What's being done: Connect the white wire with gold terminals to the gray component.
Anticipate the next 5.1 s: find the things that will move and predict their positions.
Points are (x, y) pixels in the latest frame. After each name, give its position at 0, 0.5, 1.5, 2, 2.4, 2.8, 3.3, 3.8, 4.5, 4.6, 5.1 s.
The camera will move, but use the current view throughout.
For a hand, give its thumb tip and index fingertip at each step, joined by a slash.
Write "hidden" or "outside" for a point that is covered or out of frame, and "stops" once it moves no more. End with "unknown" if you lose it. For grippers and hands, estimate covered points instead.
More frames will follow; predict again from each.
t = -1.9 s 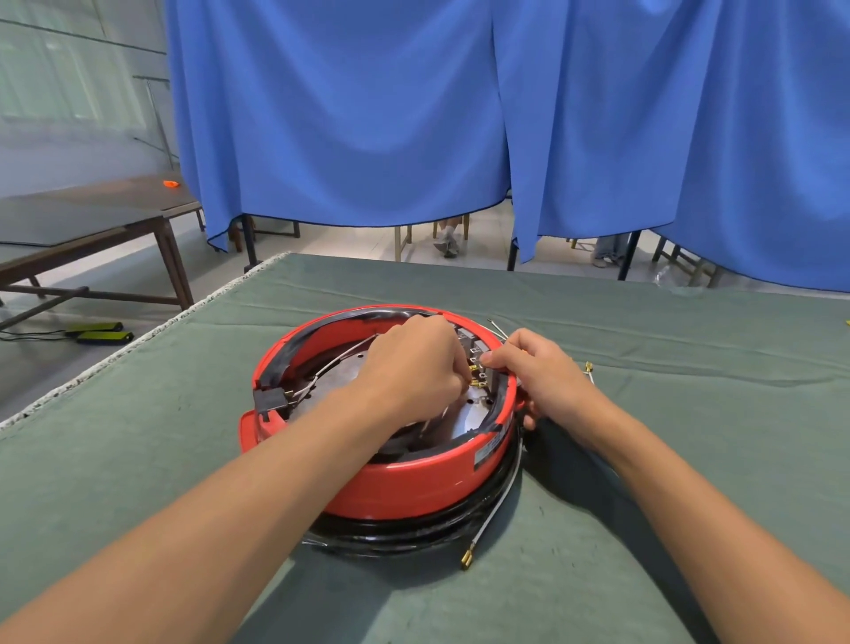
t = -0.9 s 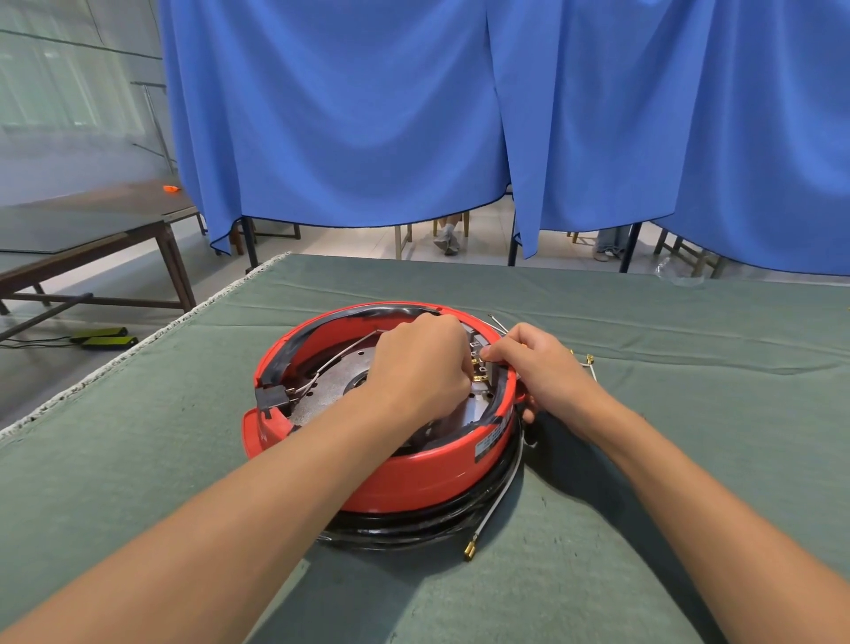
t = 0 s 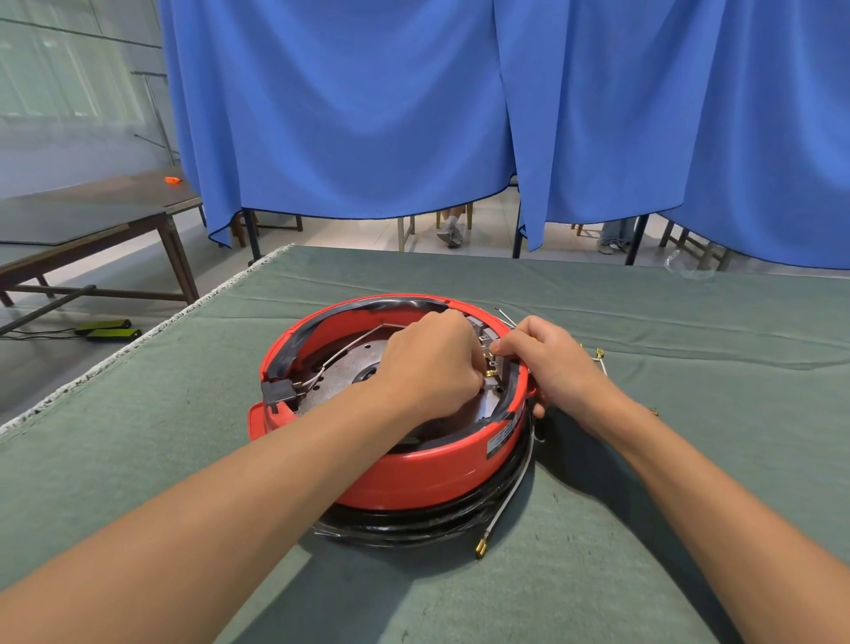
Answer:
short white wire with gold terminals: hidden (461, 414) (470, 401) (475, 394) (461, 382) (466, 385) (466, 389) hidden hidden hidden hidden
left hand: (476, 369)/(487, 370) (484, 361)/(487, 366) (486, 357)/(481, 359) (466, 365)/(456, 384) (480, 371)/(477, 385) (477, 374)/(481, 382) (479, 376)/(483, 384) (477, 323)/(455, 348) (531, 333)/(534, 338) (529, 333)/(532, 339) (515, 328)/(525, 314)
right hand: (488, 339)/(504, 350) (488, 340)/(506, 349) (487, 338)/(508, 347) (487, 340)/(508, 348) (485, 339)/(507, 347) (485, 340)/(507, 348) (487, 342)/(508, 350) (510, 323)/(528, 351) (540, 433)/(553, 434) (538, 435)/(561, 442) (549, 407)/(544, 427)

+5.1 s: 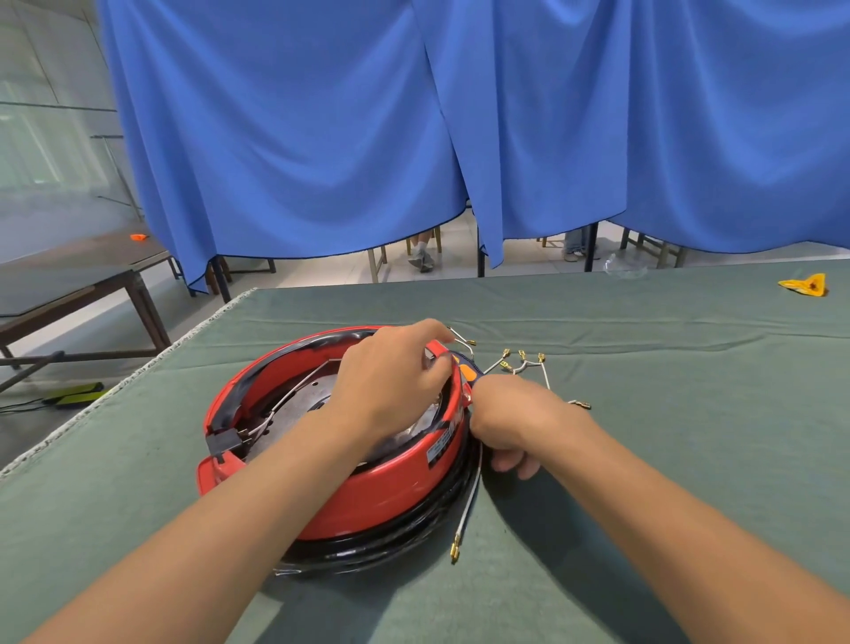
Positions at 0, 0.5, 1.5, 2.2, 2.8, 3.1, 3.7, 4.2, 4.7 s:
long white wire with gold terminals: (471, 494) (506, 431) (489, 297) (477, 305) (428, 333) (373, 329) (366, 374) (326, 413) (337, 419)
left hand: (446, 345)/(456, 331) (425, 341)/(440, 348) (436, 318)/(451, 321) (425, 322)/(443, 325) (432, 310)/(438, 313) (355, 290)/(363, 296) (363, 367)/(364, 374) (361, 369)/(375, 381) (373, 364)/(382, 374)
right hand: (491, 414)/(490, 433) (480, 357)/(489, 370) (542, 282)/(541, 281) (440, 319)/(431, 316) (430, 311)/(434, 326) (442, 293)/(440, 325) (438, 316)/(433, 329) (398, 335)/(386, 330) (399, 336)/(386, 333)

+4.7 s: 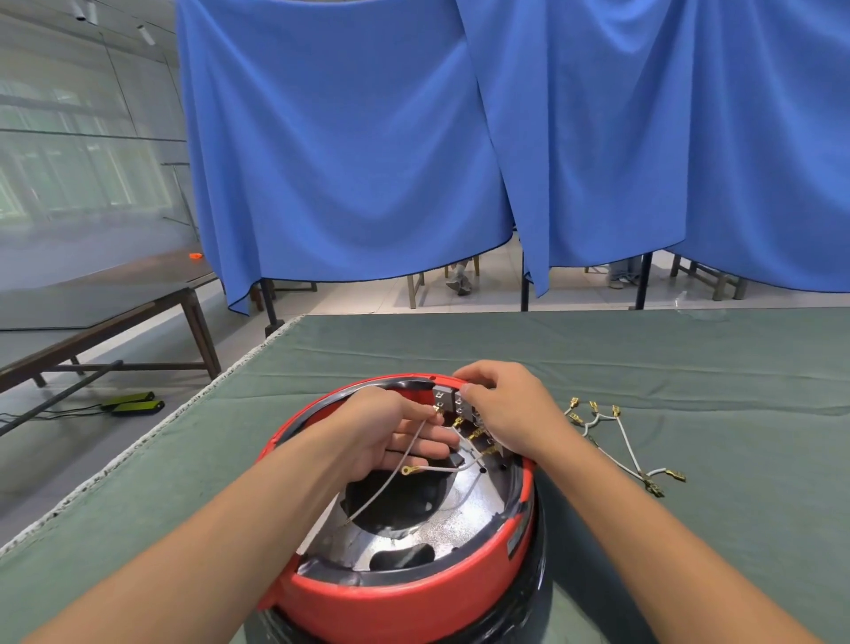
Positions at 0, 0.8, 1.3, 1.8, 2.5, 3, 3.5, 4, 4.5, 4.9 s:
round red and black appliance base: (398, 514) (398, 519) (400, 519) (400, 520) (400, 520) (398, 518) (398, 519) (395, 519) (391, 530) (397, 515)
long white wire with gold terminals: (394, 471) (395, 465) (395, 463) (394, 462) (396, 463) (392, 457) (399, 457) (405, 454) (410, 486) hidden
left hand: (434, 411)/(443, 423) (433, 410)/(443, 423) (433, 410)/(441, 423) (434, 406)/(444, 419) (434, 407)/(447, 418) (436, 405)/(447, 416) (436, 409)/(446, 419) (434, 409)/(442, 422) (424, 414)/(416, 431) (499, 399)/(503, 400)
right hand: (462, 381)/(447, 377) (464, 380)/(448, 374) (461, 387)/(445, 377) (461, 387)/(444, 378) (459, 389)/(443, 382) (457, 388)/(445, 381) (456, 387)/(447, 381) (456, 386)/(450, 380) (447, 394)/(446, 386) (548, 380)/(544, 396)

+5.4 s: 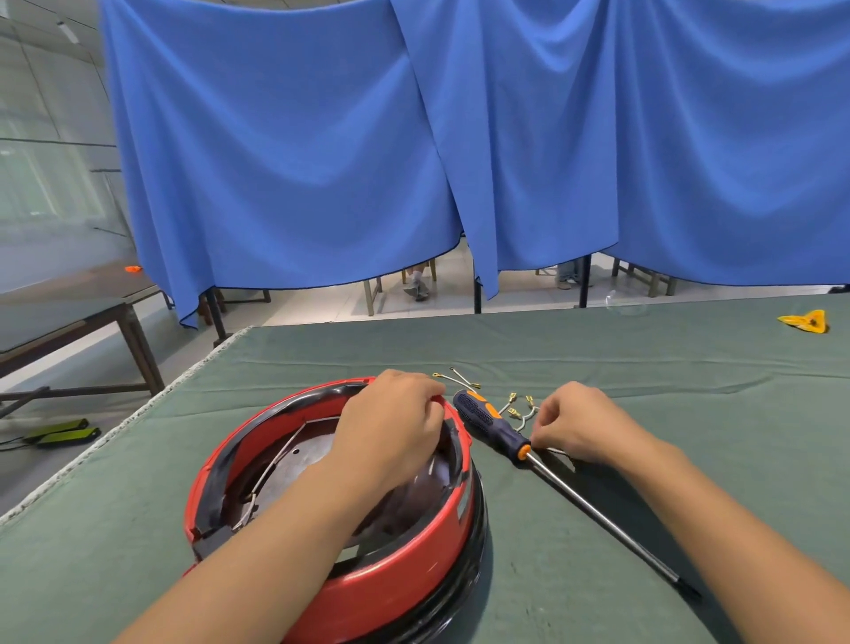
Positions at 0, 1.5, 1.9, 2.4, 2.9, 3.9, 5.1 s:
bent white wire with gold terminals: (559, 453) (479, 382) (466, 363) (482, 397) (445, 395) (366, 440) (383, 443)
left hand: (425, 393)/(434, 397) (446, 388)/(456, 394) (432, 369)/(443, 376) (440, 386)/(461, 378) (421, 363)/(430, 377) (383, 401)/(385, 410) (392, 419)/(377, 417)
right hand: (531, 438)/(537, 445) (490, 352)/(482, 347) (496, 322)/(469, 356) (460, 375)/(458, 394) (435, 376)/(441, 388) (419, 368)/(403, 362) (418, 370)/(394, 377)

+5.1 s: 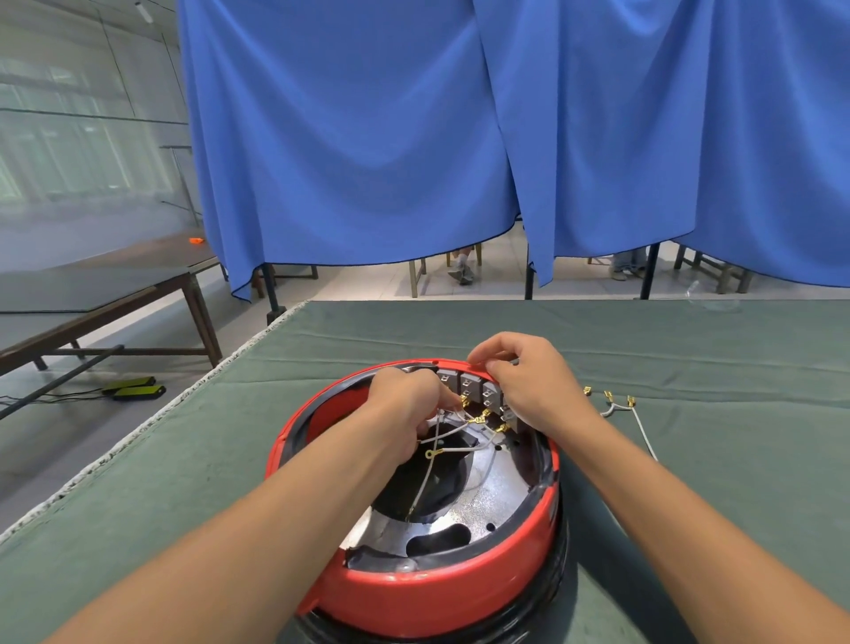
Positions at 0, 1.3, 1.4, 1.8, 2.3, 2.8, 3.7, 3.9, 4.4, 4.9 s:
bent white wire with gold terminals: (454, 428) (477, 430) (476, 429) (464, 426) (460, 425) (460, 423) (477, 417) stops
left hand: (462, 404)/(446, 400) (469, 403)/(454, 400) (468, 401)/(454, 399) (462, 392)/(450, 395) (459, 386)/(448, 390) (452, 386)/(450, 390) (461, 383)/(457, 394) (455, 382)/(455, 390) (480, 398)/(483, 394) (481, 398)/(481, 396)

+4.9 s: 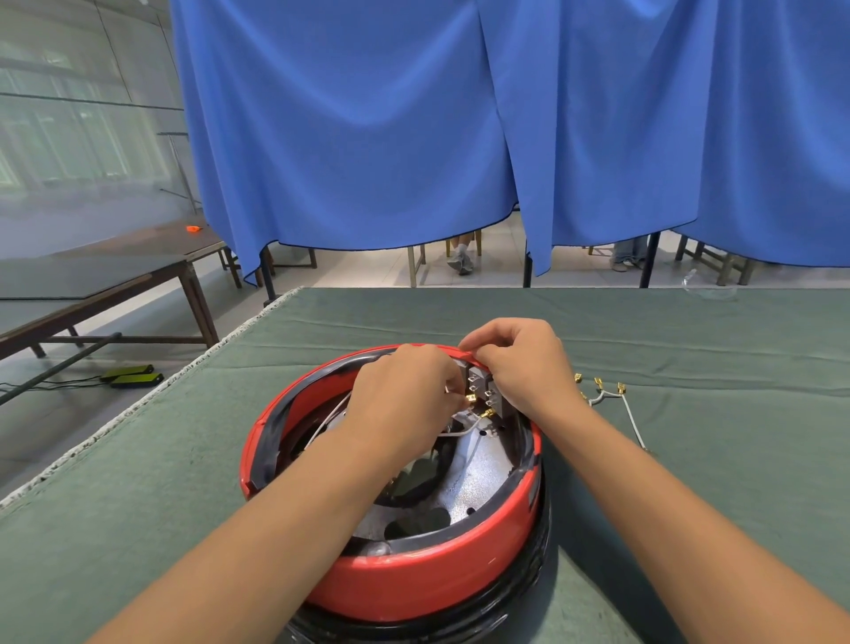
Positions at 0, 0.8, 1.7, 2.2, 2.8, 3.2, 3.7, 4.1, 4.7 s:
screwdriver with black and orange handle: hidden hidden hidden hidden hidden (599, 444) (599, 444) (598, 449) (594, 464)
left hand: (467, 384)/(468, 381) (454, 375)/(452, 371) (462, 371)/(457, 375) (459, 374)/(457, 375) (466, 373)/(464, 381) (455, 376)/(456, 392) (499, 361)/(510, 351) (473, 347)/(500, 346) (466, 348)/(495, 341)
right hand: (481, 344)/(458, 348) (482, 352)/(459, 351) (476, 341)/(480, 340) (474, 338)/(481, 344) (475, 338)/(478, 345) (493, 345)/(493, 348) (563, 356)/(556, 361) (509, 395)/(535, 394) (581, 376)/(560, 359)

